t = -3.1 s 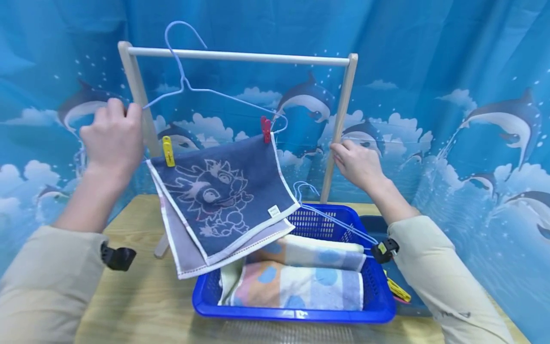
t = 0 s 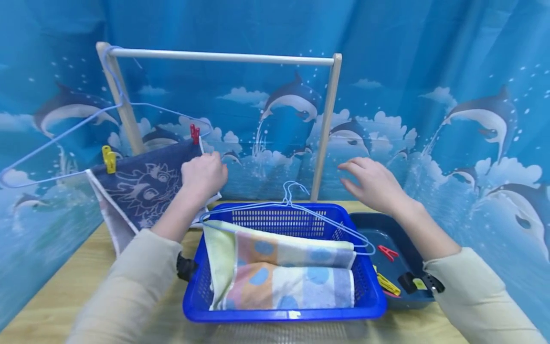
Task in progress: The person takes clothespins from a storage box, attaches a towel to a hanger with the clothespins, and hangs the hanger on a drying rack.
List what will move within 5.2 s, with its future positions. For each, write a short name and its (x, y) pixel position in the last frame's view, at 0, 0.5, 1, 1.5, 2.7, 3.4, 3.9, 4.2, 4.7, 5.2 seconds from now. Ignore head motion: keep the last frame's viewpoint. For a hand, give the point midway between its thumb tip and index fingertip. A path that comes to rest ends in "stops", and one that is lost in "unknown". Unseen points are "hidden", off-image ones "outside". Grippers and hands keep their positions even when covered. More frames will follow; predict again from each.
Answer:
light blue wire hanger: (288, 202) (288, 202) (288, 202) (289, 202) (290, 189) (295, 184) (288, 168) (280, 155) stops
left hand: (219, 163) (253, 188) (251, 205) (252, 210) (251, 198) (243, 193) (232, 180) (228, 168) stops
right hand: (339, 176) (354, 220) (356, 269) (358, 277) (362, 279) (364, 276) (364, 277) (365, 277) (373, 248) (378, 232)

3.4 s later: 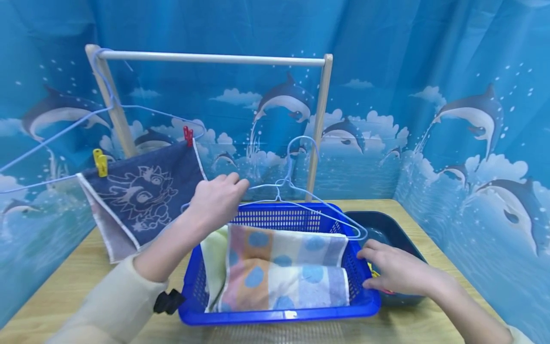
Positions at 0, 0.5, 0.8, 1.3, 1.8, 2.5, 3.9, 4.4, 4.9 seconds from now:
light blue wire hanger: (288, 183) (280, 169) (272, 155) (271, 155) (270, 156) (270, 156) (273, 159) stops
left hand: (237, 194) (226, 182) (221, 170) (221, 169) (220, 170) (219, 175) (220, 178) stops
right hand: (358, 274) (358, 275) (359, 275) (367, 246) (372, 229) (375, 232) unknown

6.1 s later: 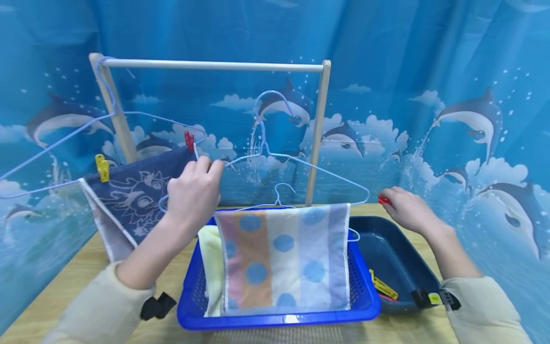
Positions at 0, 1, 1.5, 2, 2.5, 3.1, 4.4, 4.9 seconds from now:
light blue wire hanger: (264, 152) (254, 146) (257, 146) (263, 148) (267, 148) (273, 148) stops
red clothespin: (384, 201) (390, 181) (386, 178) (361, 189) (350, 192) (351, 198) (348, 195) (345, 197)
left hand: (215, 174) (211, 173) (215, 172) (219, 173) (222, 172) (224, 171) stops
right hand: (380, 202) (390, 182) (389, 182) (365, 194) (349, 190) (348, 197) (342, 206) (358, 200)

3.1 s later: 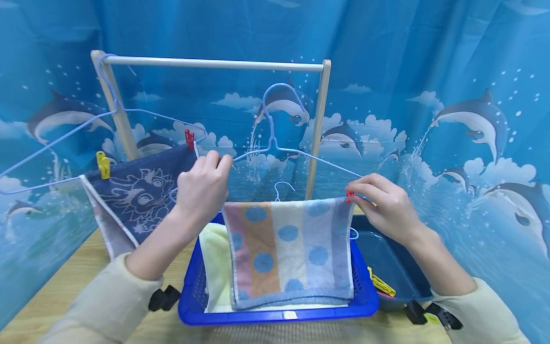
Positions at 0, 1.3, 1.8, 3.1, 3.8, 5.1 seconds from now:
right hand: (347, 196) (341, 204) (357, 198) (367, 240) (365, 267) (367, 269)

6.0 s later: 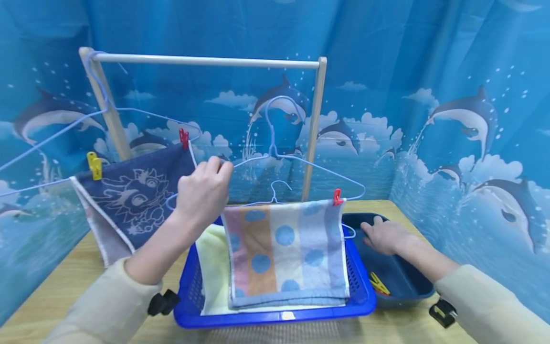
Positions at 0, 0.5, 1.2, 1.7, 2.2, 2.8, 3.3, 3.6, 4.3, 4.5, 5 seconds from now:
yellow clothespin: hidden hidden (391, 186) (374, 186) (349, 183) (315, 184) (293, 190) (279, 198) (252, 206) (246, 206) (241, 206)
right hand: (365, 239) (374, 220) (380, 194) (376, 190) (353, 189) (319, 187) (294, 192) (278, 196) (255, 199) (249, 201) (243, 203)

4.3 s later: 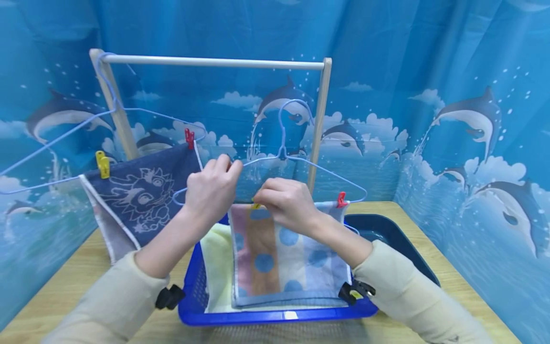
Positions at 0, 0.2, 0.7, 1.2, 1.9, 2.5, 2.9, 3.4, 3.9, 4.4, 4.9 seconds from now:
light blue wire hanger: (283, 155) (282, 155) (283, 155) (282, 154) (278, 144) (259, 132) (239, 121) (202, 104) (175, 94) (145, 80) (134, 82)
striped polka-dot towel: (290, 254) (290, 254) (289, 254) (289, 254) (288, 252) (275, 241) (263, 232) (243, 219) (222, 211) (196, 199) (174, 187)
red clothespin: (342, 200) (341, 199) (340, 196) (340, 196) (343, 194) (331, 185) (318, 174) (290, 151) (265, 139) (234, 127) (208, 123)
yellow clothespin: (256, 205) (250, 206) (245, 205) (242, 206) (241, 198) (222, 189) (205, 184) (177, 173) (153, 165) (125, 151) (113, 147)
left hand: (234, 171) (233, 171) (233, 170) (232, 169) (228, 161) (206, 149) (187, 141) (148, 127) (119, 116) (89, 109) (80, 111)
right hand: (259, 199) (252, 201) (247, 202) (244, 205) (256, 194) (354, 151) (346, 160) (315, 170) stops

